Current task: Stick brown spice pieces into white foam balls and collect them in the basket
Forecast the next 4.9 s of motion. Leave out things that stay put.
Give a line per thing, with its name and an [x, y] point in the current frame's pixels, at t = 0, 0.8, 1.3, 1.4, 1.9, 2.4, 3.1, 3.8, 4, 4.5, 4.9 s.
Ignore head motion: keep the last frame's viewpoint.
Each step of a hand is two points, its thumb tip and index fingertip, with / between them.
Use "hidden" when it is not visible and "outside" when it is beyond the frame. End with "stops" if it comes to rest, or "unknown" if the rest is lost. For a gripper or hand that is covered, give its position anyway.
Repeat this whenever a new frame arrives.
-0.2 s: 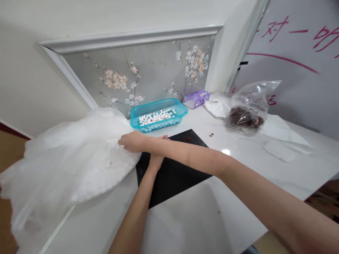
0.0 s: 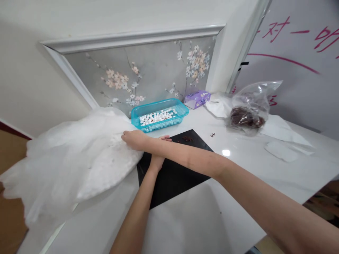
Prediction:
white foam ball: hidden [166, 137] [167, 135] [167, 136] [169, 137] [173, 139] stops
left hand: [168, 140]/[168, 137] [167, 138]/[165, 135] [167, 137]/[167, 134] [167, 136]/[168, 133] [170, 138]/[170, 136] [174, 140]/[173, 138] [176, 142]/[176, 140] stops
right hand: [127, 142]/[126, 143] [180, 135]/[176, 131] [180, 137]/[178, 137] [179, 137]/[178, 138] [177, 136]/[177, 138] [177, 135]/[177, 137] [178, 140]/[177, 141] [178, 145]/[176, 142] stops

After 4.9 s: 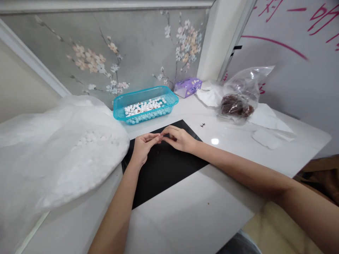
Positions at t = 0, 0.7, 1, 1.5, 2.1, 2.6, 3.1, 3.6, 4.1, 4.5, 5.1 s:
white foam ball: [160, 135] [161, 133] [161, 133] [161, 133] [159, 130] [112, 140] hidden hidden hidden hidden hidden
white foam ball: hidden hidden hidden hidden hidden hidden hidden [150, 136] [149, 134] [150, 133] [157, 133]
left hand: [162, 137]/[161, 135] [161, 136]/[161, 132] [162, 135]/[162, 132] [155, 132]/[155, 128] [162, 140]/[156, 131] [159, 146]/[156, 135] [157, 142]/[151, 132] [150, 135]/[152, 134] [150, 135]/[149, 134] [153, 134]/[150, 131] [158, 134]/[158, 133]
right hand: [164, 139]/[161, 137] [164, 138]/[162, 129] [164, 137]/[162, 130] [163, 136]/[161, 132] [160, 132]/[159, 128] [106, 140]/[106, 138] [114, 138]/[114, 135] [153, 138]/[150, 135] [167, 136]/[164, 135] [164, 134]/[163, 133] [162, 135]/[160, 135]

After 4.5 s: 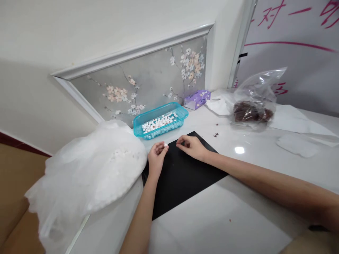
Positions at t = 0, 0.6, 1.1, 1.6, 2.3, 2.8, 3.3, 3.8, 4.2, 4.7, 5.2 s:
white foam ball: [166, 145] [172, 145] stops
left hand: [168, 146]/[165, 143] [173, 146]/[173, 145] [173, 146]/[173, 144] [175, 147]/[174, 144] [175, 150]/[175, 146] [174, 149]/[174, 144] stops
right hand: [178, 145]/[177, 145] [176, 146]/[174, 146] [177, 146]/[175, 146] [175, 144]/[177, 147] [175, 146]/[177, 147] [175, 147]/[173, 146] [175, 149]/[170, 149] [176, 152]/[170, 148] [175, 151]/[170, 148] [176, 150]/[174, 151] [175, 149]/[173, 149]

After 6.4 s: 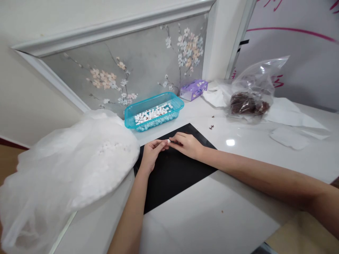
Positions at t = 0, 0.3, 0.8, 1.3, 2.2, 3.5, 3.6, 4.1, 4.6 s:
left hand: [167, 141]/[169, 143] [168, 141]/[169, 143] [167, 140]/[169, 142] [167, 140]/[168, 142] [160, 141]/[160, 137] [161, 137]/[161, 136] stops
right hand: [170, 144]/[170, 144] [170, 143]/[170, 145] [169, 143]/[169, 140] [170, 143]/[169, 142] [127, 144]/[126, 146] [169, 131]/[164, 130] [182, 124]/[177, 124] [184, 135]/[184, 137] [187, 138]/[185, 138]

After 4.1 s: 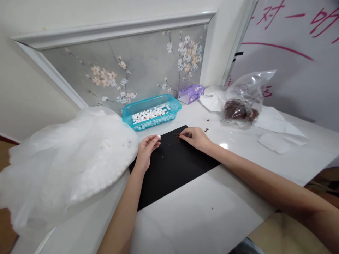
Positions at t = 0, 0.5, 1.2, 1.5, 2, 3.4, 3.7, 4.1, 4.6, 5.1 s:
left hand: [159, 137]/[158, 136] [159, 137]/[159, 137] [160, 138]/[161, 135] [162, 139]/[162, 137] [162, 140]/[162, 138] [161, 138]/[163, 140] [157, 136]/[162, 139] [154, 135]/[161, 139] [154, 140]/[154, 138] [148, 134]/[155, 136]
right hand: [181, 136]/[180, 138] [183, 139]/[181, 139] [164, 135]/[167, 139] [163, 136]/[165, 139] [163, 138]/[166, 140] [162, 141]/[162, 137] [162, 140]/[161, 136] [154, 112]/[153, 108] [122, 141]/[120, 142] [141, 131]/[141, 131]

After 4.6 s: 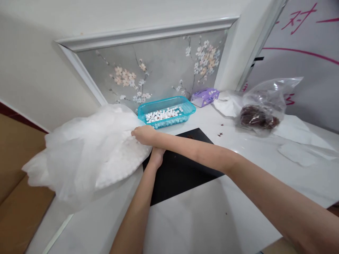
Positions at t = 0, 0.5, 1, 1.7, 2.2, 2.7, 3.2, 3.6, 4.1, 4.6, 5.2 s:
white foam ball: hidden [157, 128] [169, 134] [171, 134] [171, 134] [175, 136] stops
left hand: [168, 138]/[168, 136] [163, 132]/[169, 134] [169, 133]/[170, 134] [172, 135]/[171, 133] [172, 135]/[172, 133] [175, 137]/[175, 136] stops
right hand: [138, 136]/[135, 137] [157, 128]/[157, 128] [177, 130]/[177, 129] [197, 138]/[198, 140] [181, 133]/[183, 136] [178, 134]/[179, 139] stops

